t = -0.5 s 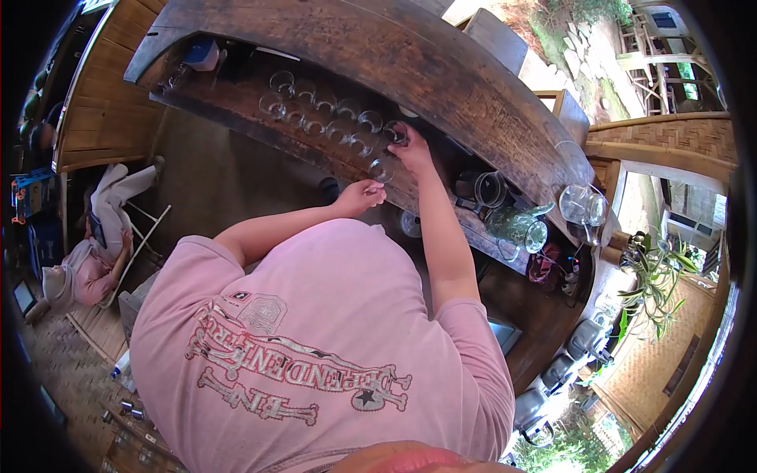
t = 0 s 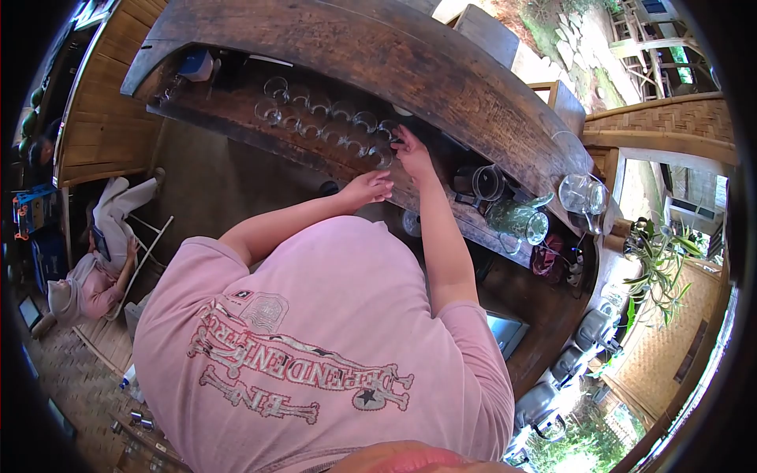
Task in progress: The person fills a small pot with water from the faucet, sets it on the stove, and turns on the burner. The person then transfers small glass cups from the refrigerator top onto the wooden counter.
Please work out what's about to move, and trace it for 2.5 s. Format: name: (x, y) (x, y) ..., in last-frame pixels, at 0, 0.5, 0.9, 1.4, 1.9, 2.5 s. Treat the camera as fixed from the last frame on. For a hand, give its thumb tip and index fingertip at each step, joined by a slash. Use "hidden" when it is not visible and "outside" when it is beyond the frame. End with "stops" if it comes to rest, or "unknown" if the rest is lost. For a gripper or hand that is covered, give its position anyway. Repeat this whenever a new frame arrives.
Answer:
left hand: (389, 182)/(388, 171) (387, 185)/(382, 165) (385, 187)/(384, 164) (403, 210)/(411, 200) (448, 260)/(455, 255) (471, 365)/(480, 366)
right hand: (398, 148)/(400, 123) (395, 147)/(399, 124) (412, 184)/(419, 164) (424, 263)/(431, 250) (432, 326)/(441, 319) (467, 373)/(475, 379)

